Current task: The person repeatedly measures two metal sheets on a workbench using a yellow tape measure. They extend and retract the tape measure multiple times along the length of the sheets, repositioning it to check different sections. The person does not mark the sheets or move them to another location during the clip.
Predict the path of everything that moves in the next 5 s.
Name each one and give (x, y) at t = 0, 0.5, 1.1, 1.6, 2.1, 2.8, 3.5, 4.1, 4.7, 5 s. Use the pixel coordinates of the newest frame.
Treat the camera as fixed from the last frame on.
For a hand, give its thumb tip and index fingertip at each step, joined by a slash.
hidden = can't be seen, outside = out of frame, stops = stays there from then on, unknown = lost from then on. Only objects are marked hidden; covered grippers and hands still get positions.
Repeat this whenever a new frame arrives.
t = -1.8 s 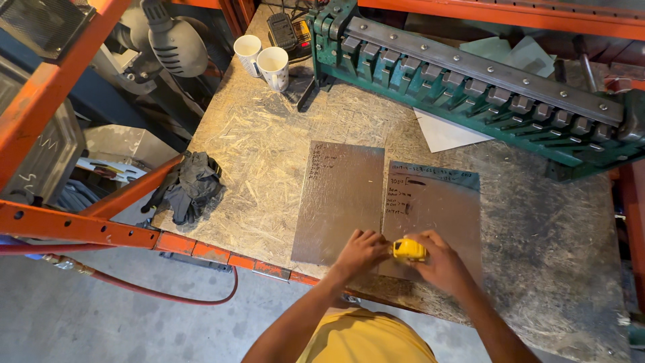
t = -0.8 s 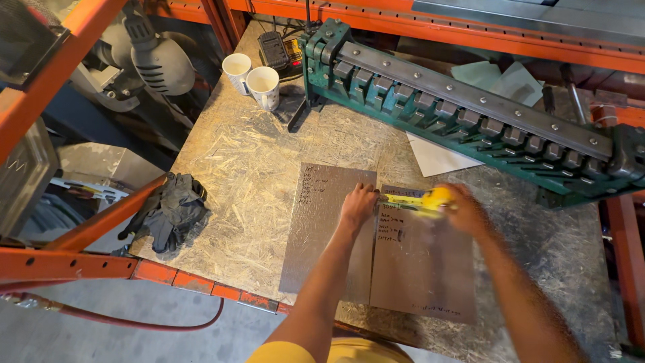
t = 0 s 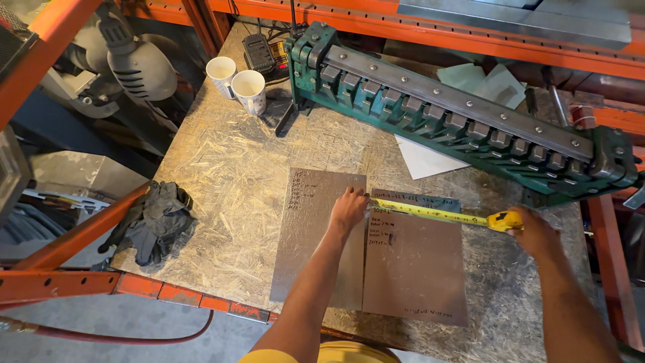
yellow tape measure: (506, 221) (392, 201) (361, 258) (359, 271) (359, 271) (359, 271) (359, 271) (360, 274) (348, 296) (356, 290)
left hand: (365, 204)/(367, 197) (366, 206)/(367, 201) (343, 259)/(342, 252) (318, 263)/(320, 250) (291, 255)/(279, 233) (291, 255)/(279, 234) (291, 257)/(280, 236) (340, 278)/(344, 271) (333, 309)/(331, 290) (291, 293)/(284, 279)
right hand: (513, 232)/(511, 207) (400, 214)/(394, 188) (372, 272)/(361, 259) (397, 283)/(398, 270) (441, 283)/(450, 269) (443, 284)/(450, 270) (443, 285)/(450, 270) (367, 296)/(355, 257) (343, 316)/(346, 289) (348, 313)/(354, 284)

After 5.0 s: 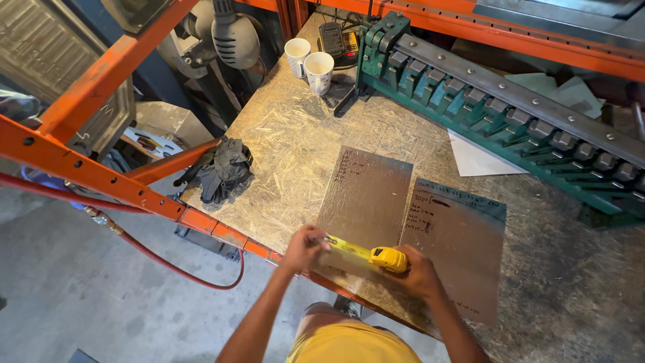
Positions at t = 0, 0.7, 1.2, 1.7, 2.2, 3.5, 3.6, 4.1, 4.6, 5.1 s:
yellow tape measure: (389, 259) (518, 285) (569, 315) (566, 315) (499, 278) (541, 237) (564, 247) (572, 257) (554, 251) (423, 213)
left hand: (329, 248)/(324, 235) (315, 230)/(312, 216) (314, 230)/(314, 215) (316, 229)/(315, 215) (350, 237)/(351, 227) (409, 203)/(408, 199) (410, 203)/(410, 198) (411, 203)/(410, 199) (409, 203)/(409, 199) (405, 220)/(406, 217)
right hand: (379, 275)/(388, 252) (512, 297)/(519, 277) (559, 328)/(575, 312) (559, 328)/(573, 313) (493, 293)/(504, 274) (537, 249)/(553, 232) (557, 260)/(572, 241) (567, 272)/(581, 253) (553, 265)/(565, 248) (431, 230)/(430, 204)

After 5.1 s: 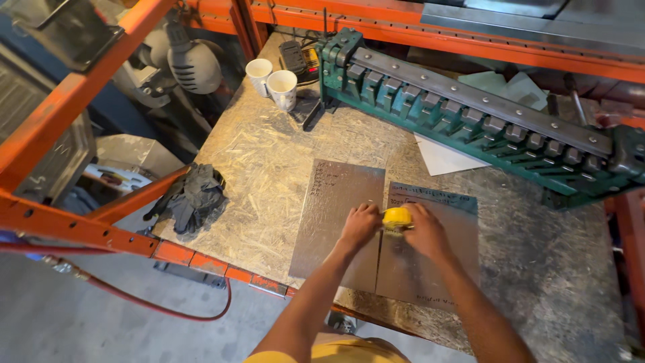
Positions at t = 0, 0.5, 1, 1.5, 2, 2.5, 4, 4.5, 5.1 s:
yellow tape measure: (397, 217) (303, 264) (434, 279) (549, 320) (548, 319) (430, 284) (519, 216) (519, 217) (416, 223)
left hand: (381, 226)/(381, 222) (286, 269)/(288, 261) (286, 267)/(290, 258) (286, 267)/(292, 256) (285, 266)/(291, 257) (374, 279)/(378, 267) (384, 195)/(382, 189) (385, 196)/(382, 190) (394, 226)/(398, 217)
right hand: (405, 233)/(402, 207) (306, 278)/(307, 256) (444, 295)/(438, 270) (551, 333)/(562, 313) (550, 331)/(560, 309) (438, 303)/(440, 277) (524, 225)/(531, 211) (522, 228)/(531, 212) (424, 238)/(423, 214)

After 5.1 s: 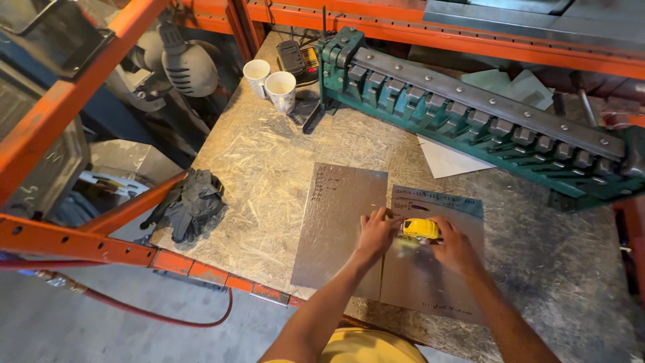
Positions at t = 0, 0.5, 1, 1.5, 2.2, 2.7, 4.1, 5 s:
yellow tape measure: (420, 229) (398, 249) (398, 247) (398, 247) (398, 247) (398, 247) (360, 265) (460, 241)
left hand: (398, 233)/(402, 224) (379, 236)/(382, 231) (328, 233)/(319, 213) (330, 232)/(321, 212) (330, 232)/(321, 210) (329, 231)/(321, 210) (341, 260)/(343, 249) (300, 225)/(300, 215)
right hand: (429, 245)/(428, 220) (420, 258)/(400, 245) (456, 258)/(462, 247) (458, 258)/(464, 245) (458, 258)/(465, 246) (458, 256)/(462, 244) (357, 277)/(357, 253) (460, 258)/(466, 235)

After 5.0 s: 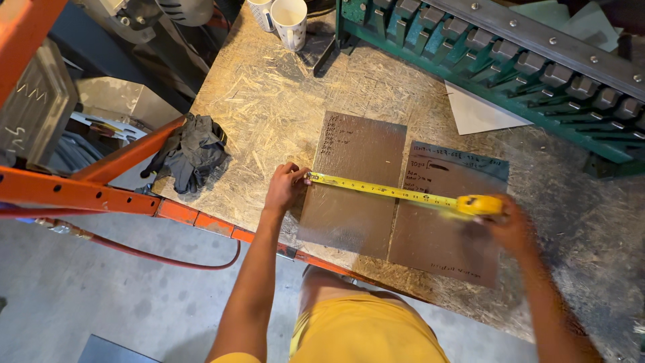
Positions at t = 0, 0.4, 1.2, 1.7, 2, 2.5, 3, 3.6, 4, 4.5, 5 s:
yellow tape measure: (480, 206) (570, 238) (572, 239) (501, 217) (440, 209) (434, 198) (564, 234) (567, 233) (527, 218) (422, 205) (407, 243)
left hand: (308, 181)/(309, 170) (311, 183)/(311, 172) (312, 181)/(311, 167) (357, 187)/(358, 178) (410, 211)/(411, 201) (401, 198)/(402, 188) (402, 196)/(403, 186) (402, 195)/(405, 186) (403, 194)/(404, 186) (399, 204)/(401, 200) (386, 243)/(387, 238)
right hand: (478, 223)/(488, 199) (563, 250)/(581, 227) (567, 252)/(586, 229) (498, 232)/(506, 209) (437, 227)/(447, 202) (439, 215)/(443, 190) (562, 248)/(574, 225) (565, 248)/(578, 226) (530, 232)/(538, 207) (430, 224)/(429, 197) (417, 262)/(414, 234)

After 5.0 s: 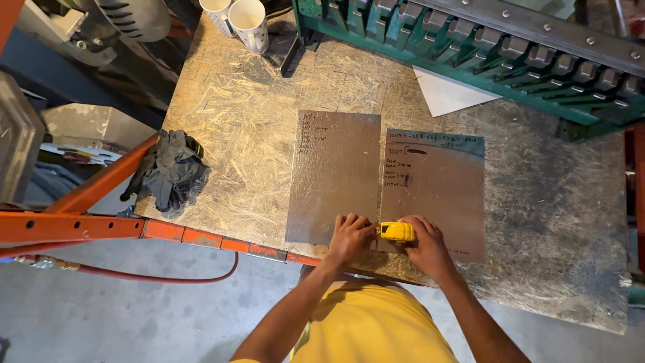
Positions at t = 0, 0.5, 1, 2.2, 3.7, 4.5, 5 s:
yellow tape measure: (397, 231) (529, 240) (560, 248) (412, 214) (418, 200) (418, 200) (412, 199)
left hand: (375, 234)/(376, 230) (380, 236)/(384, 224) (380, 235)/(383, 225) (373, 230)/(377, 218) (334, 193)/(327, 169) stops
right hand: (408, 249)/(401, 222) (535, 255)/(534, 230) (564, 263)/(566, 236) (418, 230)/(417, 206) (463, 202)/(470, 187) (463, 203)/(470, 188) (407, 222)/(418, 192)

